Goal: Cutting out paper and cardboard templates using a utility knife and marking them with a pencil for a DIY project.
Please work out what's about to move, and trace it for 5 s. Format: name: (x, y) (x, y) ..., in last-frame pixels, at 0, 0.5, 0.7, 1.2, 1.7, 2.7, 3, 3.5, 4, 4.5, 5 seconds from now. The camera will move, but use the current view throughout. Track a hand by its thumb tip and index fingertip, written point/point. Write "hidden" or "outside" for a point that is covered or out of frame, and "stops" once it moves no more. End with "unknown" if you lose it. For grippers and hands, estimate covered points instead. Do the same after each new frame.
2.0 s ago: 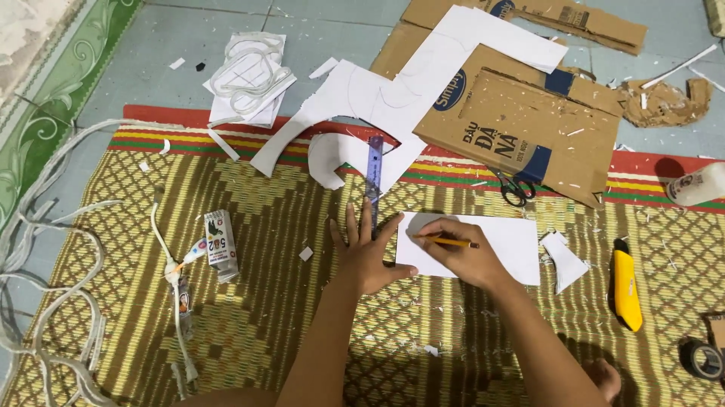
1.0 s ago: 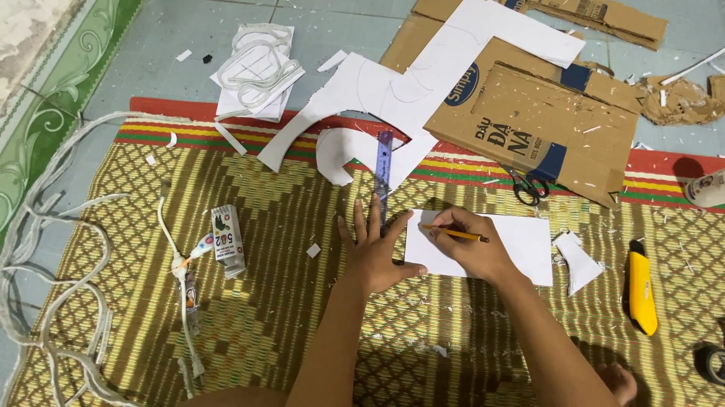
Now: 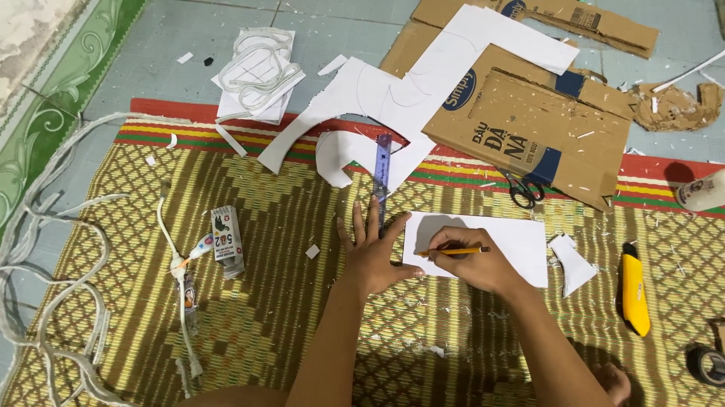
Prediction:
yellow pencil: (458, 251) (457, 250) (459, 246) (478, 230) (498, 242) (533, 229) (552, 236) (560, 255) (595, 228) (678, 226) (659, 280)
left hand: (424, 270)/(407, 213) (425, 270)/(408, 213) (427, 270)/(408, 212) (425, 269)/(408, 212) (425, 270)/(408, 212) (427, 273)/(409, 214) (428, 272)/(411, 213) (429, 270)/(410, 211) (425, 275)/(409, 215) (430, 276)/(414, 218) (417, 286)/(403, 215)
right hand: (436, 260)/(432, 254) (437, 261)/(432, 257) (437, 256)/(434, 251) (452, 233)/(452, 225) (472, 246)/(472, 241) (504, 236)/(505, 227) (525, 243)/(525, 236) (533, 263)/(534, 265) (566, 233)/(562, 232) (629, 221)/(623, 218) (665, 303)/(644, 270)

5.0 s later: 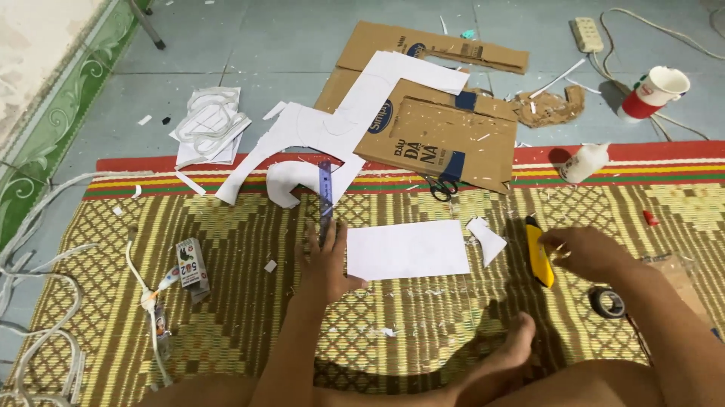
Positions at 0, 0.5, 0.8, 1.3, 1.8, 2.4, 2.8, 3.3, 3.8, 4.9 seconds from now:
yellow pencil: (555, 248) (530, 252) (531, 273) hidden hidden hidden hidden hidden hidden hidden
white paper rectangle: (407, 250) (409, 256) (406, 243) (391, 248) (433, 259) (393, 253) stops
long white cord: (34, 215) (34, 215) (34, 215) (34, 215) outside outside outside (55, 270) stops
left hand: (365, 286)/(344, 225) (370, 293)/(361, 226) (363, 282)/(362, 215) (316, 354)/(309, 250) outside outside outside outside outside outside
right hand: (563, 265)/(544, 242) (539, 256)/(526, 247) (520, 260)/(512, 248) (449, 246)/(447, 244) (467, 256)/(469, 255) (444, 241)/(446, 222) (329, 295)/(329, 271) (191, 319)/(191, 300) outside/(97, 399) (68, 401)/(60, 383)

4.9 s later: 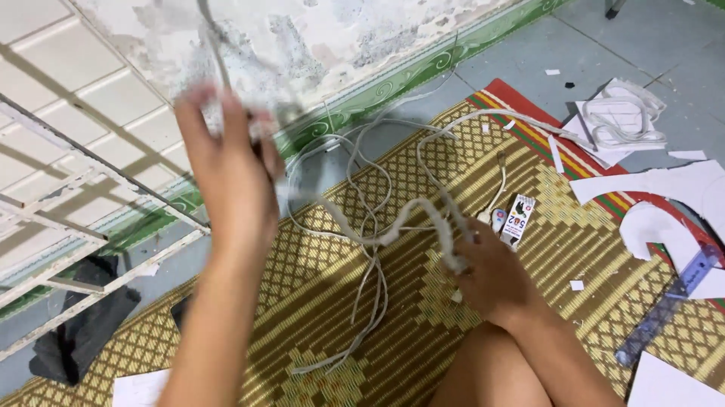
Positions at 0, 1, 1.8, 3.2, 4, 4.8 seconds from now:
white cord strip: (374, 266) (359, 208) outside outside outside outside
kinked white cord piece: (385, 235) (516, 310) stops
left hand: (226, 96)/(222, 86) (312, 197)/(319, 200) outside (631, 294)/(616, 285) outside/(724, 349) outside
right hand: (447, 272)/(447, 253) (493, 274)/(491, 244) outside outside outside outside

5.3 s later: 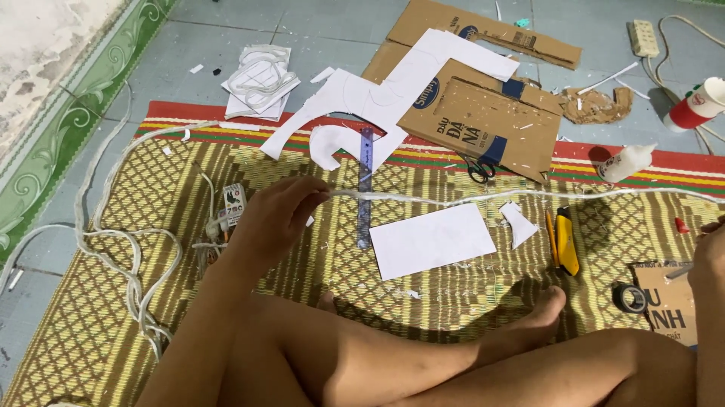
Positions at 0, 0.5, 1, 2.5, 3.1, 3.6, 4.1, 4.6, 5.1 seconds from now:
long white cord: (108, 187) (108, 187) (108, 187) (108, 187) (108, 187) (51, 218) (104, 235) outside (454, 214)
white cord strip: (498, 194) (321, 85) outside outside outside outside stops
left hand: (322, 194)/(327, 189) (289, 160)/(282, 149) outside outside outside (104, 339)/(105, 338) (69, 280)/(82, 268) (5, 230)/(54, 206) (255, 231)/(269, 217)
right hand: (724, 225)/(713, 221) (291, 214)/(287, 197) (238, 259)/(230, 256) (288, 243)/(286, 230) (278, 263)/(275, 260) (289, 260)/(287, 258) (292, 260)/(290, 263) (339, 187)/(278, 203) (526, 148)/(501, 152)

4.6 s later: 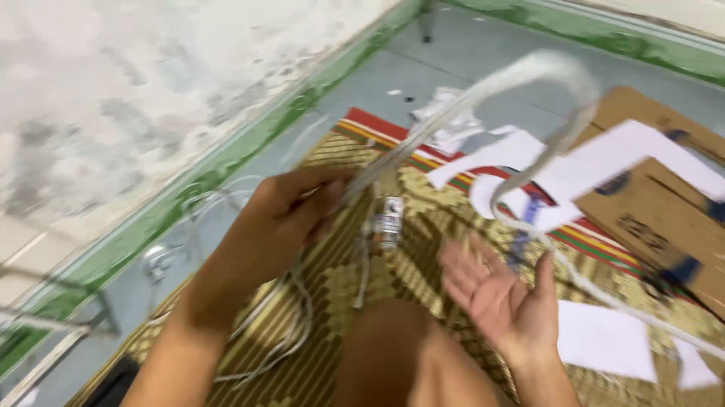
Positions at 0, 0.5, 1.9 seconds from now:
long white cord: (544, 74) (637, 323) (682, 376)
left hand: (330, 195)/(352, 188) (454, 259)/(465, 251) (573, 311)/(578, 304)
right hand: (546, 251)/(475, 241) outside (639, 333)/(616, 337)

